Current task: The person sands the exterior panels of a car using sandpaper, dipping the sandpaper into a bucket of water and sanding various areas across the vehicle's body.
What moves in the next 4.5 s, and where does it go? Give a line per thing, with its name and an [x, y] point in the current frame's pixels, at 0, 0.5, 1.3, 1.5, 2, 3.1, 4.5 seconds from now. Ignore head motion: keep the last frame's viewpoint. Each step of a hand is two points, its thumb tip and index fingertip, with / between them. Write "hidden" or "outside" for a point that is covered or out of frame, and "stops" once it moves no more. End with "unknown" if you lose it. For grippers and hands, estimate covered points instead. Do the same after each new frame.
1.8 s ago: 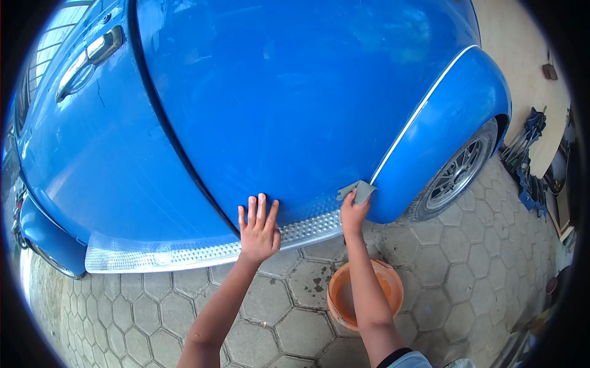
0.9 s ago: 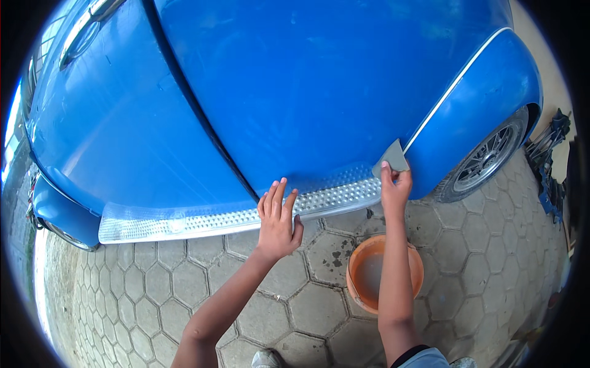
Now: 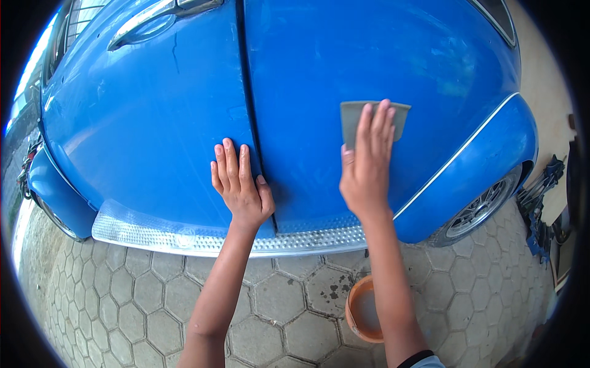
gray sandpaper sheet: [372, 122] [323, 190] [336, 181] [302, 185] [288, 87] [306, 141] [314, 196]
left hand: [257, 175]/[241, 143] [262, 177]/[247, 143] [322, 213]/[337, 185] [308, 210]/[308, 183] [336, 123]/[300, 84] [340, 172]/[314, 140] [321, 218]/[321, 196]
right hand: [349, 144]/[368, 103] [338, 204]/[315, 196] [351, 220]/[350, 187] [355, 248]/[353, 222] [345, 260]/[346, 235] stops

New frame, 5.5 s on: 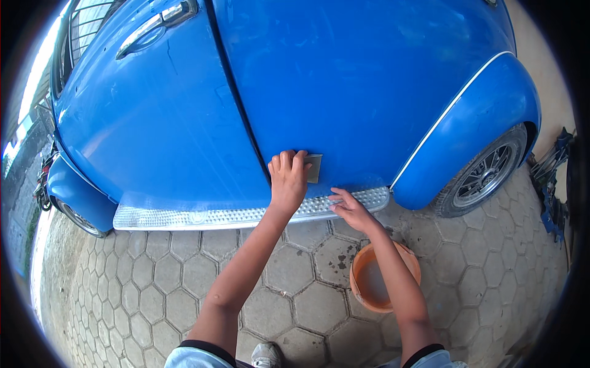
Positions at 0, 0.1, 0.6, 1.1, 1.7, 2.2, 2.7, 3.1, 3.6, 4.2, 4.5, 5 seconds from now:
gray sandpaper sheet: [308, 167] [306, 168] [333, 175] [325, 240] [337, 264] [346, 251] [401, 165] [424, 60] outside [451, 14] outside [431, 11]
left hand: [309, 167]/[303, 148] [303, 167]/[300, 154] [324, 174]/[323, 166] [309, 243]/[308, 235] [325, 264]/[322, 258] [328, 250]/[325, 244] [372, 172]/[367, 160] [405, 61]/[398, 54] outside [265, 10]/outside [271, 35]/outside [277, 38]/[268, 4]
right hand: [330, 208]/[331, 190] [321, 199]/[321, 185] [325, 184]/[325, 179] [325, 244]/[320, 242] [335, 267]/[329, 269] [359, 257]/[359, 261] [427, 173]/[427, 162] [465, 86]/[466, 59] outside [457, 38]/[449, 4] outside/[432, 7] outside/[445, 33]

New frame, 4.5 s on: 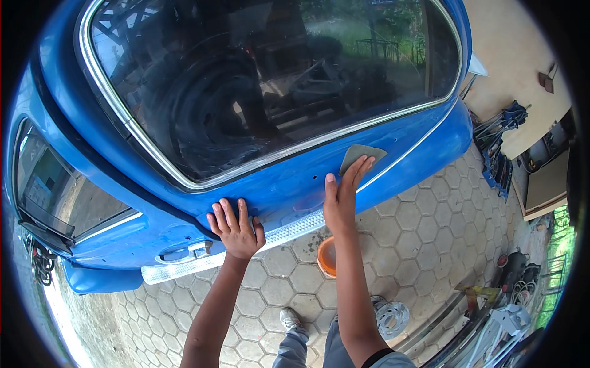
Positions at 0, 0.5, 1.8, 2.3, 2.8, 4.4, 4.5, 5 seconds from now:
gray sandpaper sheet: [360, 159] [362, 166] [363, 184] [346, 192] [337, 194] [332, 202] [319, 206] [317, 205]
right hand: [329, 170]/[366, 154] [347, 174]/[371, 166] [375, 176]/[365, 174] [359, 187]/[351, 184] [347, 187]/[344, 183] [358, 187]/[330, 190] [345, 192]/[322, 189] [342, 193]/[318, 187]

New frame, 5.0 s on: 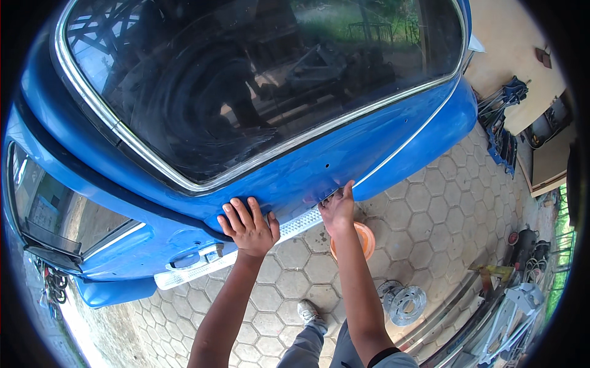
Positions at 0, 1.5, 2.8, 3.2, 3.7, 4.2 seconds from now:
gray sandpaper sheet: [330, 196] [342, 194] [357, 184] [363, 183] [351, 188] [349, 186]
right hand: [355, 182]/[330, 177] [367, 180]/[339, 177] [386, 168]/[356, 173] [381, 165]/[363, 172] [376, 181]/[362, 179] [381, 169]/[351, 173]

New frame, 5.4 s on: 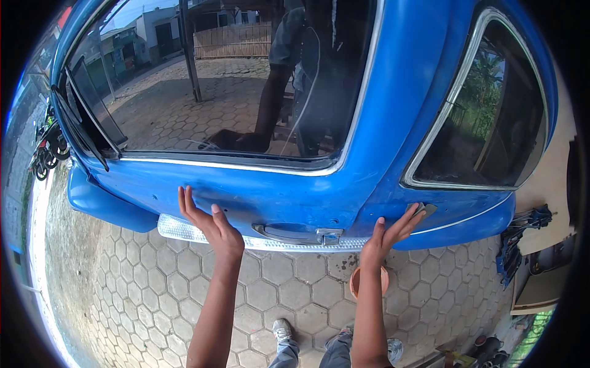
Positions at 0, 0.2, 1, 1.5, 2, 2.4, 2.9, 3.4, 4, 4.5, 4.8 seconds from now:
gray sandpaper sheet: [424, 211] [418, 216] [438, 216] [448, 214] [457, 215] [400, 209] [433, 203] [471, 208] [456, 205] [472, 205] [437, 205]
left hand: [218, 207]/[194, 188] [234, 193]/[203, 171] [244, 194]/[212, 172] [238, 195]/[206, 171] unknown
right hand: [389, 215]/[419, 205] [417, 217]/[423, 207] [435, 216]/[437, 211] [445, 210]/[444, 206] [452, 212]/[449, 211] [399, 221]/[395, 221] [419, 216]/[418, 212] [454, 214]/[453, 211] [452, 213]/[451, 211] [466, 213]/[464, 209] [431, 216]/[430, 212]

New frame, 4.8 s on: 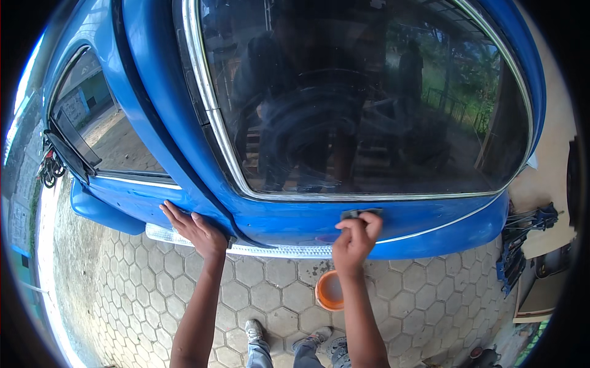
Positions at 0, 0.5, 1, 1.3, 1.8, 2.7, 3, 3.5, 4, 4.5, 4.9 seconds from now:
gray sandpaper sheet: [359, 216] [390, 219] [284, 220] [395, 224] [332, 221] [306, 231] [381, 214] [374, 207] [399, 211] [277, 252] [244, 215]
right hand: [352, 229]/[344, 224] [388, 227]/[383, 223] [301, 233]/[295, 229] [392, 232]/[386, 228] [334, 233]/[324, 227] [304, 230]/[307, 231] [362, 213]/[365, 211] [352, 214]/[346, 208] [381, 214]/[380, 208] [280, 264]/[275, 263] [246, 229]/[239, 225]

